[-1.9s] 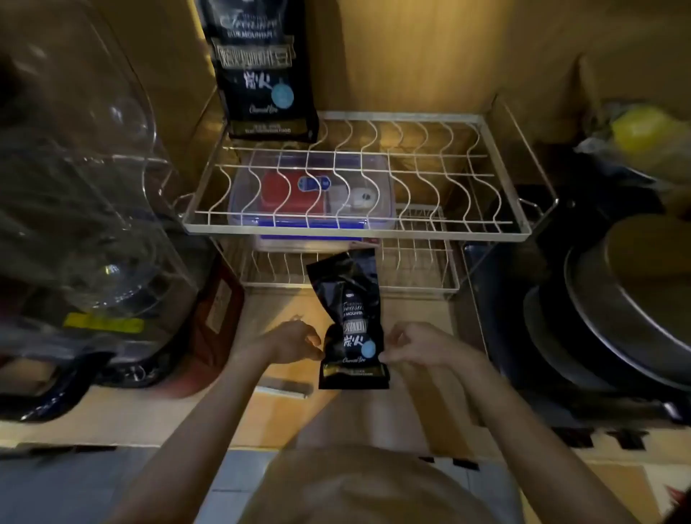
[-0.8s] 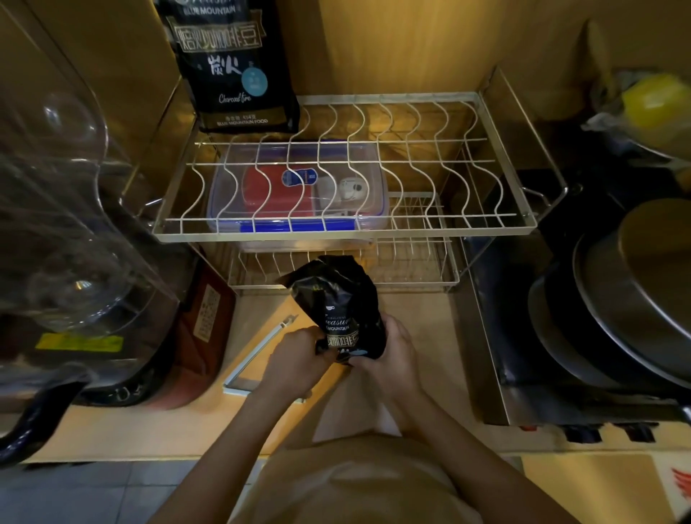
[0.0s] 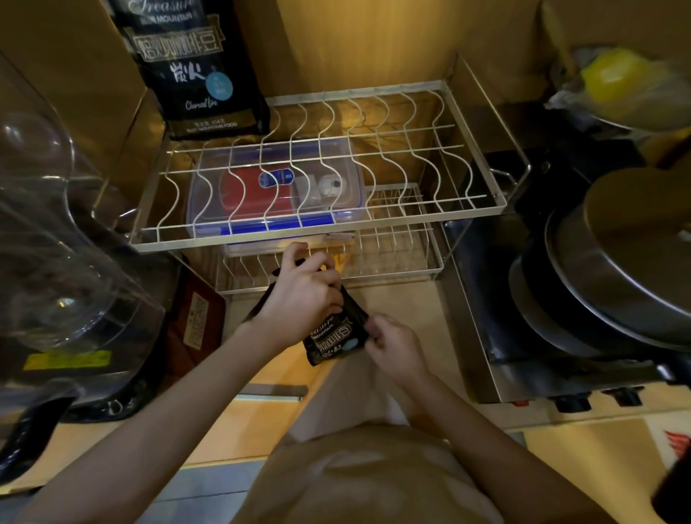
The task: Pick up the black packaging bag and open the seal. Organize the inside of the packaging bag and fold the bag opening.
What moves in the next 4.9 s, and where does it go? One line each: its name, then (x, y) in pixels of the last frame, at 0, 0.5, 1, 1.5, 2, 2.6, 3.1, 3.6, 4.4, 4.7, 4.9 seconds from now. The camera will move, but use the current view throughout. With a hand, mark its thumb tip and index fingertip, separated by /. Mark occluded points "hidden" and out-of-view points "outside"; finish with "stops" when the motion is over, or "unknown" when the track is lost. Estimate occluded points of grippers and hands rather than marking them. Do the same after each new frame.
black coffee bean bag: (333, 326) (330, 329) (323, 343) (324, 340) (334, 342) (331, 326) (331, 330) (342, 343) (348, 331) (355, 329) (357, 331)
left hand: (336, 306)/(336, 311) (327, 325)/(337, 325) (320, 322)/(323, 325) (307, 302)/(311, 290) (332, 294)/(331, 291) (292, 291)/(286, 261) (317, 356)/(309, 350) (322, 352)/(323, 348) (317, 314)/(322, 310) (317, 317)/(322, 313) (318, 321)/(323, 315)
right hand: (369, 342)/(365, 329) (365, 347)/(363, 341) (353, 343)/(342, 333) (357, 327)/(354, 326) (366, 324)/(358, 323) (339, 321)/(333, 304) (321, 301)/(315, 287) (287, 313)/(300, 312) (348, 306)/(353, 299) (354, 295)/(353, 295) (351, 302)/(348, 301)

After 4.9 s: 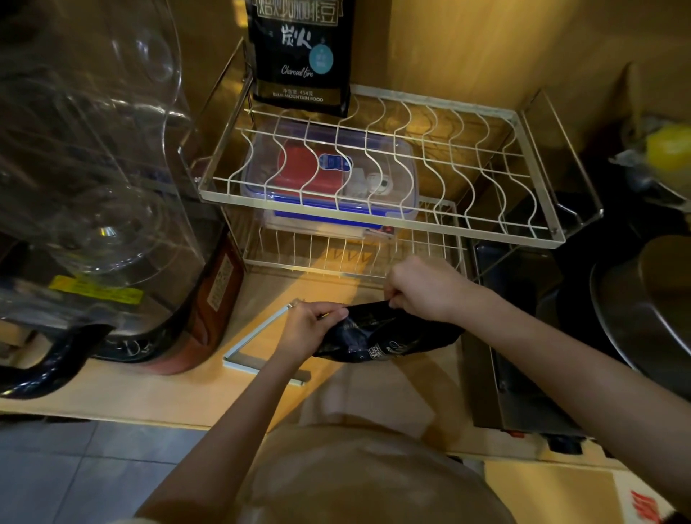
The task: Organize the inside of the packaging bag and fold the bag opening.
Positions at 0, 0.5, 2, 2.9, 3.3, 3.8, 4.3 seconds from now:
black coffee bean bag: (383, 330) (386, 324) (379, 329) (368, 331) (370, 329) stops
left hand: (344, 311)/(349, 307) (354, 358)/(345, 342) (371, 357)/(354, 303) (363, 351)/(354, 313) (363, 339)/(357, 327) (331, 339)/(347, 319) (332, 313)/(337, 314)
right hand: (389, 300)/(385, 298) (388, 292)/(381, 289) (356, 309)/(332, 289) (347, 307)/(342, 305) (345, 294)/(344, 294) (361, 295)/(366, 297) (359, 285)/(355, 286)

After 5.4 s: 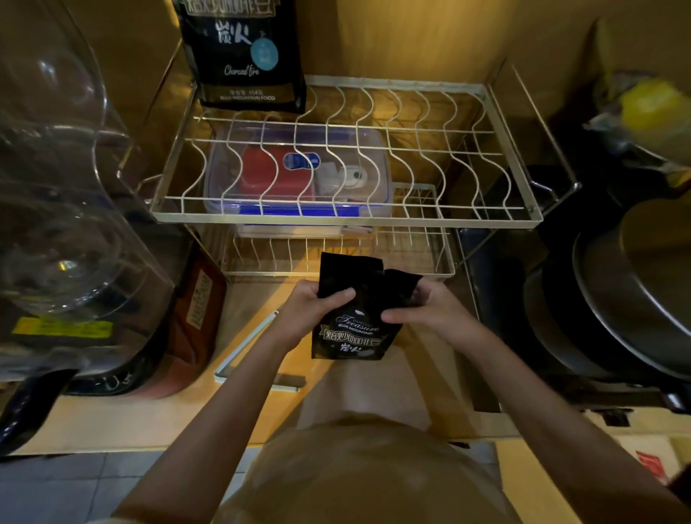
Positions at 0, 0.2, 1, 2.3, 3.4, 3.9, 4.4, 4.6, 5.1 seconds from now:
black coffee bean bag: (360, 308) (357, 308) (360, 323) (338, 322) (346, 310) (354, 311) (355, 321) (357, 328) (355, 333)
left hand: (350, 294)/(354, 297) (344, 290)/(349, 292) (352, 300)/(356, 295) (301, 308)/(315, 291) (325, 298)/(328, 297) (342, 292)/(344, 289) (324, 280)/(339, 275) (342, 310)/(344, 287) (339, 309)/(344, 290)
right hand: (387, 321)/(380, 286) (384, 302)/(379, 294) (382, 343)/(378, 297) (347, 345)/(353, 300) (376, 303)/(375, 308) (372, 300)/(368, 295) (384, 286)/(377, 268) (382, 291)/(372, 284) (377, 310)/(374, 290)

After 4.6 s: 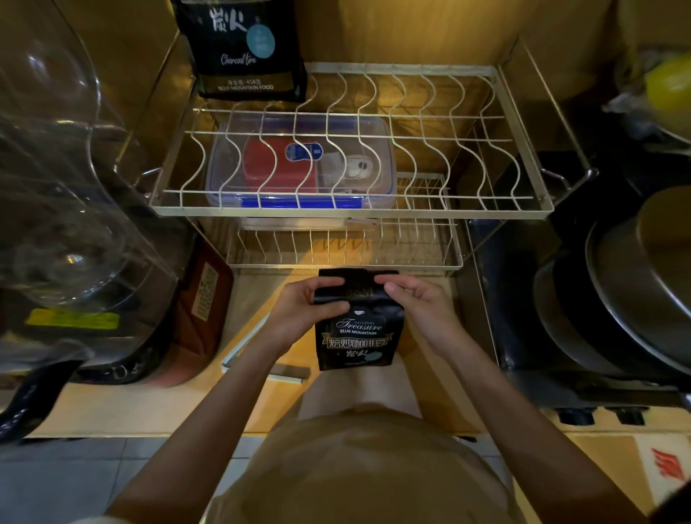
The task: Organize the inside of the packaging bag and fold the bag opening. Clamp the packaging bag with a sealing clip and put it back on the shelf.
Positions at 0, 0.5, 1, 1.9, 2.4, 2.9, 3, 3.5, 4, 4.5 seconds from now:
black coffee bean bag: (360, 321) (358, 327) (356, 331) (359, 327) (356, 334) (358, 336) (358, 337) stops
light blue sealing clip: (244, 345) (244, 345) (244, 345) (251, 336) (265, 330) (328, 326) (337, 327) (361, 327) (367, 315) (370, 315)
left hand: (345, 303)/(347, 280) (342, 302)/(347, 283) (335, 303)/(341, 299) (236, 382)/(248, 361) (252, 362)/(251, 357) (303, 321)/(305, 303) (311, 318)/(306, 298) (333, 313)/(338, 289) (329, 311)/(334, 290) (328, 316)/(336, 296)
right hand: (386, 284)/(375, 277) (380, 303)/(377, 282) (376, 304)/(371, 291) (382, 295)/(377, 286) (381, 302)/(376, 296) (382, 304)/(378, 298) (383, 306)/(377, 299) (379, 303)/(376, 299) (388, 309)/(411, 266) (389, 314)/(393, 290)

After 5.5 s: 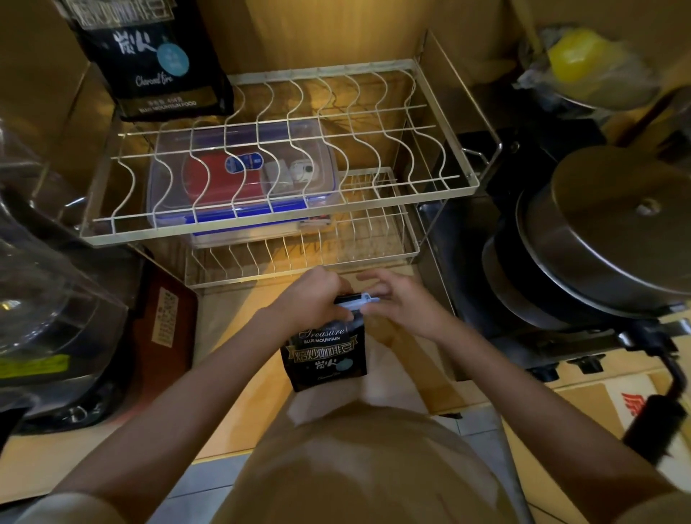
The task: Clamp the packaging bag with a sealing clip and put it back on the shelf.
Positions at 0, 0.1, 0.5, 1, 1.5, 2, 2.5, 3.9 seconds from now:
black coffee bean bag: (326, 350) (326, 350) (325, 352) (326, 356) (322, 355) (296, 266) outside outside
light blue sealing clip: (350, 304) (350, 304) (349, 307) (345, 308) (342, 313) (341, 194) outside outside
left hand: (352, 312)/(346, 301) (352, 312)/(343, 305) (355, 314)/(349, 309) (355, 311)/(353, 306) (354, 318)/(357, 307) (356, 210)/(367, 171) (217, 36)/outside (255, 31)/outside
right hand: (360, 311)/(356, 284) (365, 308)/(360, 290) (361, 311)/(369, 310) (361, 310)/(370, 311) (348, 369)/(339, 326) (316, 304)/(323, 242) outside (278, 21)/outside

